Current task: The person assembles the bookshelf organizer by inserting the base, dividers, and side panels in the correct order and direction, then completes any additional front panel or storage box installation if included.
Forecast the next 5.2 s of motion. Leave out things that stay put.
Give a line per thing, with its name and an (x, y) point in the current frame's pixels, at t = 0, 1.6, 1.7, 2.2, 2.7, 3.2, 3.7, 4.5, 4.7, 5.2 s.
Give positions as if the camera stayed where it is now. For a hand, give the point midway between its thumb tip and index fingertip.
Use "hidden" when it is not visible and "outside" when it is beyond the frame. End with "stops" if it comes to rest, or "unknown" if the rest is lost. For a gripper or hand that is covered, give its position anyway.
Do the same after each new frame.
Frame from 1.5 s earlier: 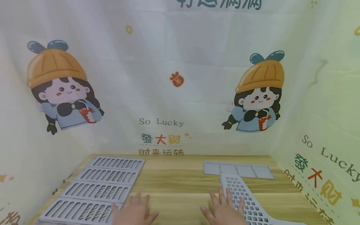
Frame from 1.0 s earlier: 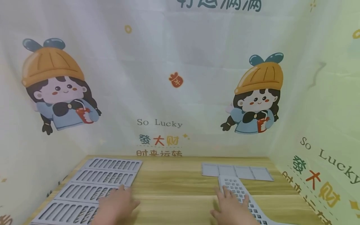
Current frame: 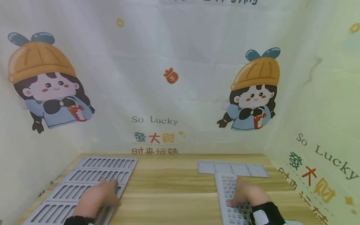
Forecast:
gray L-shaped lattice divider: (237, 206) (236, 190) (235, 187) (231, 172) (221, 169) (213, 147) (209, 153) (207, 153) (202, 153) (187, 152)
right hand: (226, 185) (225, 159) (226, 154) (225, 153) (226, 165) (216, 149) (213, 153) (211, 154) (207, 154) (194, 152)

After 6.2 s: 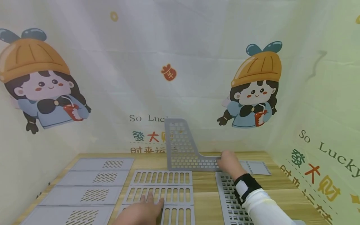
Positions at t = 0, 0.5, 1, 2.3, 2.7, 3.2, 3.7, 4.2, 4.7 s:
gray L-shaped lattice divider: (184, 152) (182, 152) (168, 151) (150, 150) stops
gray L-shaped lattice divider: (233, 205) (233, 205) (233, 205) (233, 205) (233, 205) (233, 202) (235, 190) (231, 168) (210, 162)
right hand: (213, 159) (210, 161) (203, 163) (191, 161) (212, 182) (229, 191) (229, 158) (231, 147) (214, 148)

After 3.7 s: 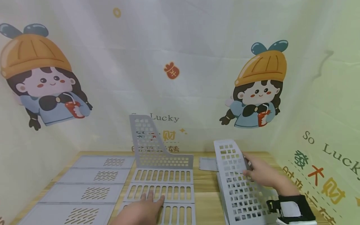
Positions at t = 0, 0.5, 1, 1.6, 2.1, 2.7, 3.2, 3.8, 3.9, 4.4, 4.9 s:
gray L-shaped lattice divider: (241, 191) (237, 169) (216, 162) (208, 166) (209, 166) (209, 165) (209, 164) (204, 164) (204, 163) (204, 163) (192, 162)
right hand: (231, 158) (234, 148) (216, 148) (207, 152) (209, 151) (210, 152) (213, 159) (208, 160) (212, 160) (239, 165) (227, 166)

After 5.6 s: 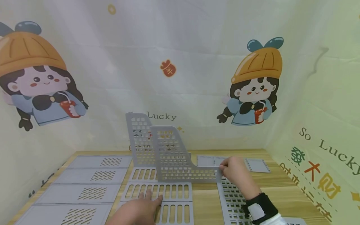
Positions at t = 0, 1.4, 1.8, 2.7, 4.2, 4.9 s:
gray slotted base panel: (157, 199) (157, 199) (157, 200) (157, 200) (157, 191) (157, 189)
gray L-shaped lattice divider: (174, 161) (163, 161) (159, 161) (144, 161) (146, 151) (146, 151)
gray L-shaped lattice divider: (235, 204) (235, 204) (235, 204) (235, 204) (235, 199) (230, 176)
left hand: (160, 207) (160, 208) (160, 207) (160, 208) (162, 202) (170, 215)
right hand: (213, 165) (204, 165) (199, 165) (190, 170) (225, 176) (223, 147)

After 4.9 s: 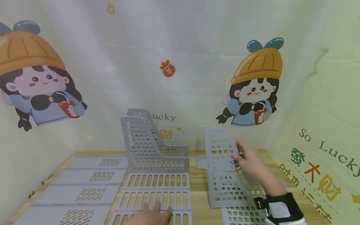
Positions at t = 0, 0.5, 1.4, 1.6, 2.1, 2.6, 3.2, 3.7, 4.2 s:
gray L-shaped lattice divider: (229, 178) (213, 164) (209, 168) (208, 168) (208, 168) (207, 169) stops
left hand: (169, 216) (169, 216) (163, 213) (162, 214) (162, 214) (162, 215) (163, 216) (162, 214) (162, 213)
right hand: (223, 148) (213, 146) (208, 148) (207, 149) (210, 157) (235, 168) (235, 173) stops

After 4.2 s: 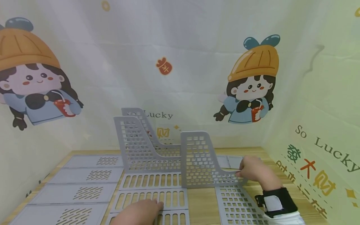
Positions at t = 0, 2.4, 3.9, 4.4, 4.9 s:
gray L-shaped lattice divider: (201, 167) (143, 165) (140, 167) stops
right hand: (230, 171) (188, 176) (185, 179) (191, 172) (217, 178)

